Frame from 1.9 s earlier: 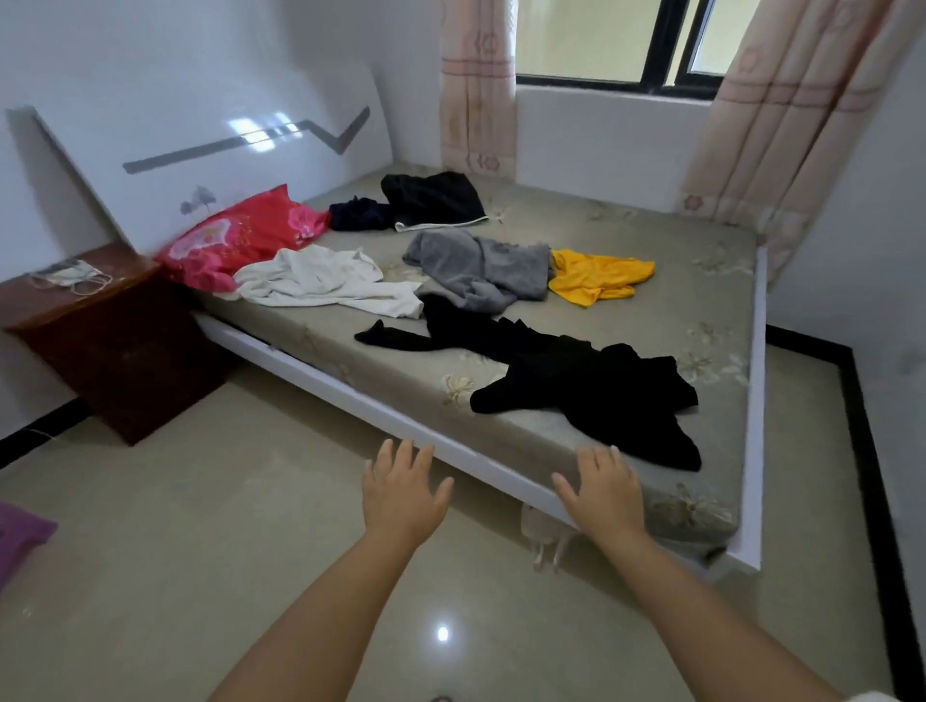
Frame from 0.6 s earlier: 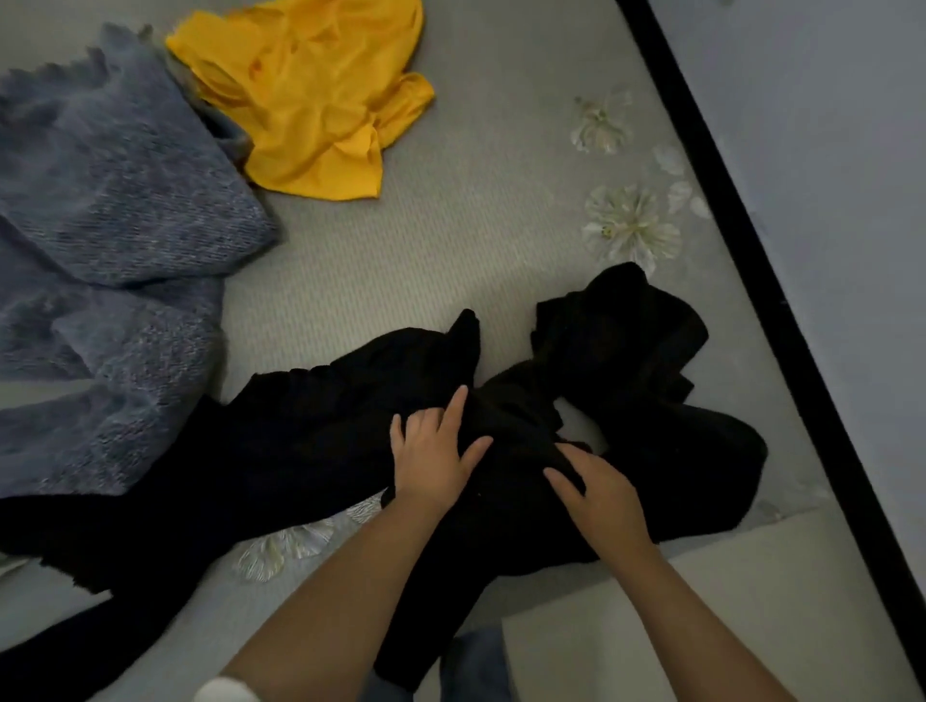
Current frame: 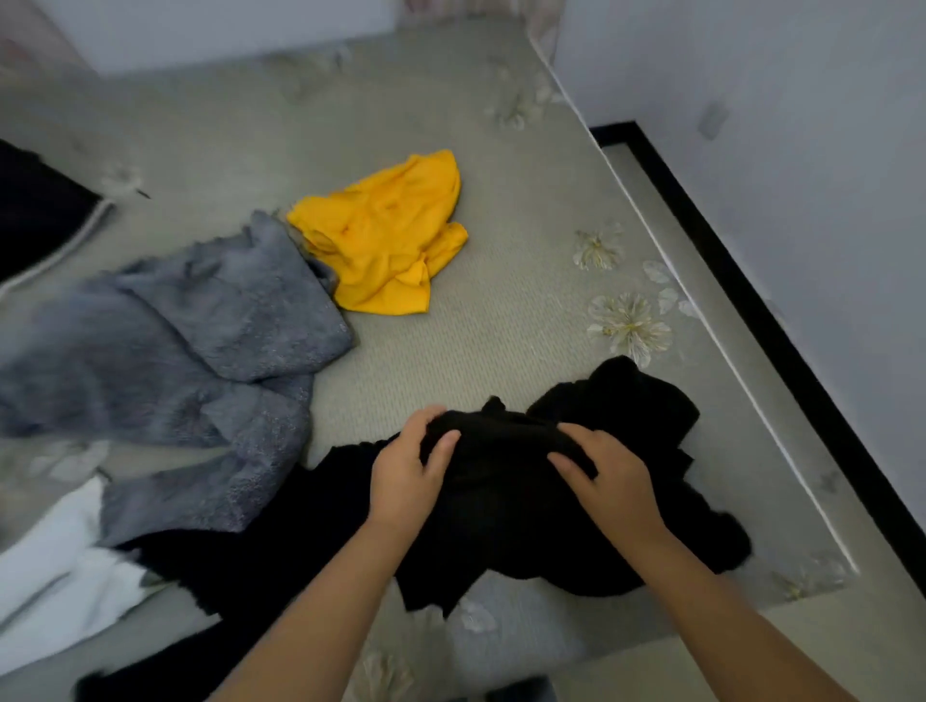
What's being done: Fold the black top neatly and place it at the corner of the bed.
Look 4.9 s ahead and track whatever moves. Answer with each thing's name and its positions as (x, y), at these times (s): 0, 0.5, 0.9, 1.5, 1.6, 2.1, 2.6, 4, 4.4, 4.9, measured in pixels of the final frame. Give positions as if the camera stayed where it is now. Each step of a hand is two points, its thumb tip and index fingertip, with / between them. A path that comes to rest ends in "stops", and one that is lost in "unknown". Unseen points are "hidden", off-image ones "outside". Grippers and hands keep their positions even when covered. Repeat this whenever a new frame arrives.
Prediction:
black long-sleeved top: (535, 492) outside (419, 471) (400, 509) (396, 510) (440, 477) (484, 492) (361, 547) (321, 576) (337, 589)
right hand: (549, 458)/(555, 427) outside (523, 544)/(528, 523) (399, 497)/(403, 446) (388, 485)/(386, 430) (557, 438)/(533, 407) (487, 417)/(507, 374) (383, 658)/(381, 669) (299, 517)/(247, 481) (430, 528)/(435, 512)

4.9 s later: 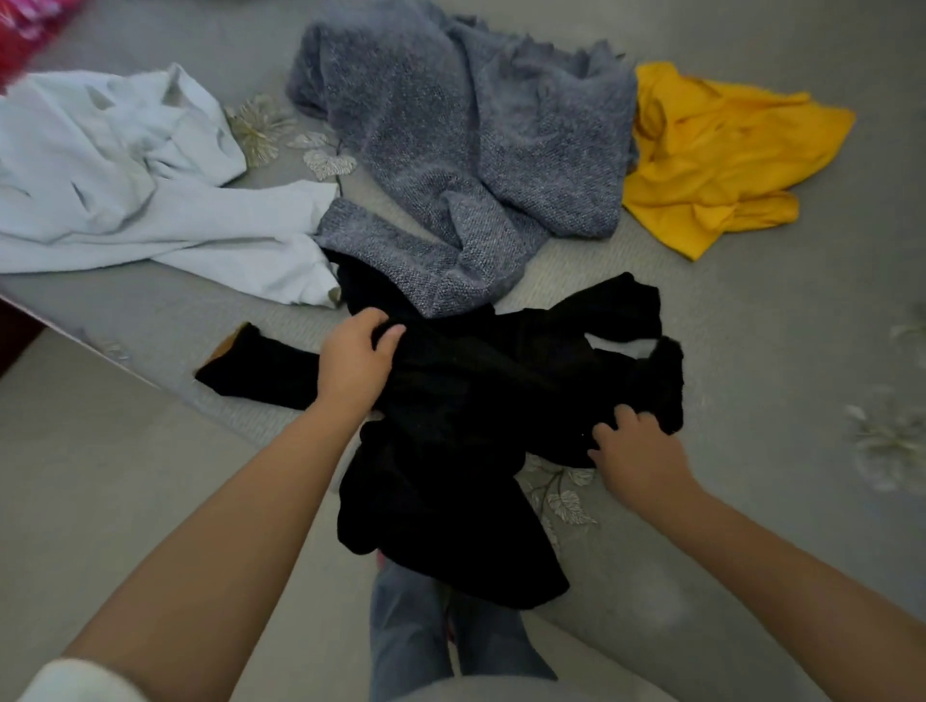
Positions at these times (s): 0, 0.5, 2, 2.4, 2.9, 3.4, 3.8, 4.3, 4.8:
black long-sleeved top: (477, 434) (472, 422) hidden hidden outside outside (750, 413) (717, 378) (721, 377)
left hand: (393, 321)/(383, 323) (361, 347)/(353, 346) unknown
right hand: (594, 458)/(606, 450) (515, 318)/(546, 281) unknown

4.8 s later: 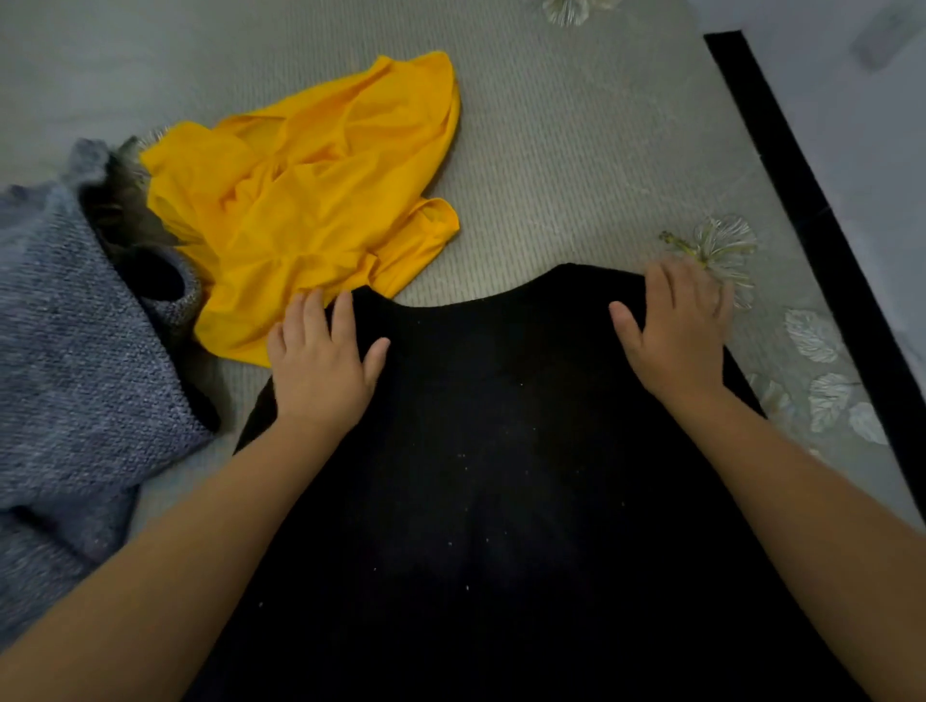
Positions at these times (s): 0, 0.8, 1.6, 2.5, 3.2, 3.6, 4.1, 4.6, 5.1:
black long-sleeved top: (485, 528) (467, 600) (455, 613) outside (507, 605) (525, 568) (532, 544) (512, 557) (526, 571)
left hand: (376, 340)/(334, 297) (627, 686)/(596, 575) (779, 557)/(751, 489) (554, 575)/(515, 492) (422, 571)/(375, 480) (433, 440)/(410, 396) (338, 430)/(310, 415) (420, 485)/(401, 409) (338, 474)/(360, 412)
right hand: (613, 302)/(651, 268) outside (907, 627)/(891, 587) outside (642, 521)/(648, 435) (762, 432)/(722, 390) (716, 301)/(707, 300) (687, 488)/(677, 427) (769, 495)/(730, 421)

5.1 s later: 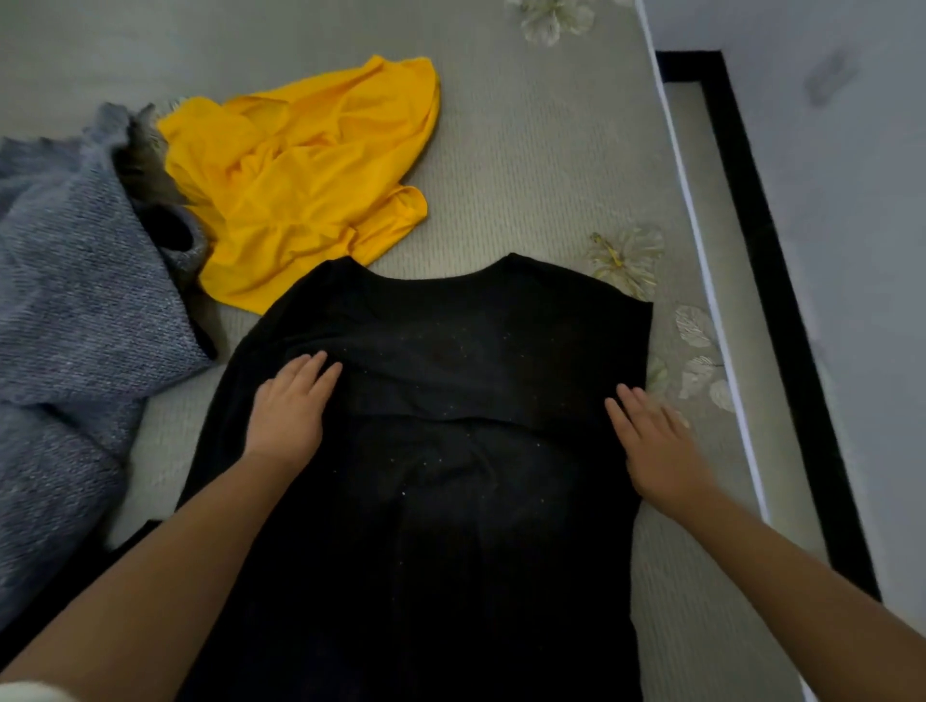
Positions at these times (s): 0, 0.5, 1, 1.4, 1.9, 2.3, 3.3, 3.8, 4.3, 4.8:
black long-sleeved top: (456, 492) (442, 490) (443, 468) (454, 454) (449, 486) (449, 486) (399, 560) (459, 532) (439, 477) (452, 482)
left hand: (311, 400)/(333, 355) (295, 443)/(344, 396) (297, 330)/(262, 294) (302, 301)/(291, 256) (312, 377)/(289, 328) (160, 643)/(114, 607) outside (332, 364)/(332, 327) (644, 364)/(620, 329) (444, 421)/(438, 380)
right hand: (636, 440)/(615, 384) (606, 455)/(602, 410) (616, 338)/(651, 308) (622, 297)/(636, 298) (474, 413)/(482, 371) (329, 615)/(316, 549) (185, 670)/(166, 589) (552, 494)/(581, 424) (647, 494)/(666, 445) (564, 438)/(578, 387)

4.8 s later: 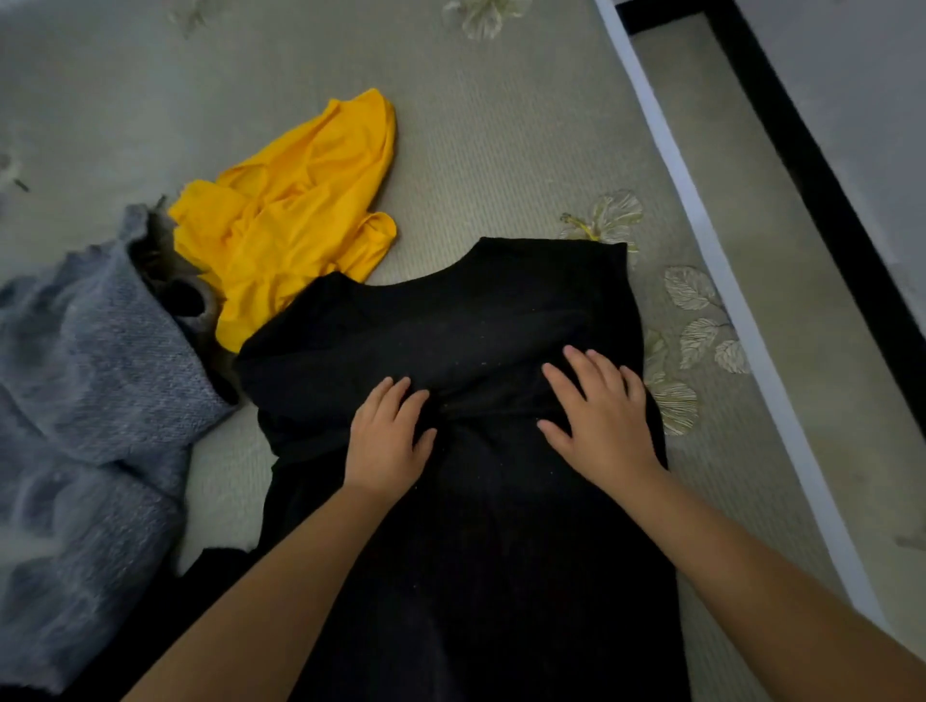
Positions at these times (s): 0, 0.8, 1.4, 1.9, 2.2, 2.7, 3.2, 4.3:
black long-sleeved top: (470, 485) (474, 488) (443, 482) (427, 483) (416, 482) (419, 487) (414, 477) (459, 491)
left hand: (428, 430)/(418, 391) (306, 508)/(294, 483) (316, 492)/(298, 472) (285, 531)/(271, 514) (265, 496)/(266, 477) (265, 487)/(279, 465) (282, 491)/(293, 463) (343, 412)/(315, 373)
right hand: (549, 428)/(555, 374) (521, 426)/(504, 402) (243, 370)/(257, 343) (258, 308)/(271, 321) (232, 335)/(261, 313) (237, 318)/(241, 317) (232, 315)/(240, 309) (535, 386)/(550, 342)

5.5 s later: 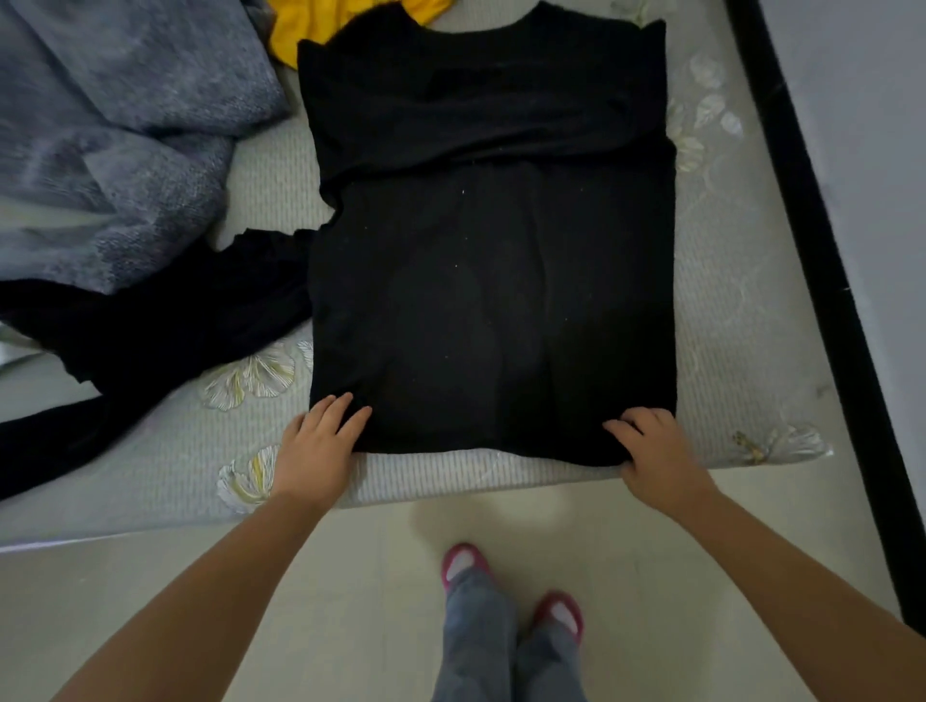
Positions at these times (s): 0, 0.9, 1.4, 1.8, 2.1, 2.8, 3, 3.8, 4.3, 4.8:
black long-sleeved top: (495, 239) (495, 285) (496, 287) (498, 288) (512, 301) (511, 294) (511, 294) (504, 321) (507, 426) (515, 348)
left hand: (343, 435)/(365, 390) (404, 505)/(393, 447) (474, 491)/(485, 460) (428, 541)/(453, 501) (426, 564)/(449, 533) (398, 544)/(404, 464) (362, 536)/(394, 460) (345, 506)/(343, 438) (290, 601)/(294, 524) (328, 396)/(283, 299)
right hand: (646, 484)/(620, 440) (683, 546)/(686, 501) (680, 480)/(700, 453) (662, 454)/(682, 462) (752, 456)/(750, 468) (605, 514)/(584, 440) (618, 471)/(585, 436) (629, 492)/(634, 431) (650, 624)/(656, 561) (689, 344)/(733, 288)

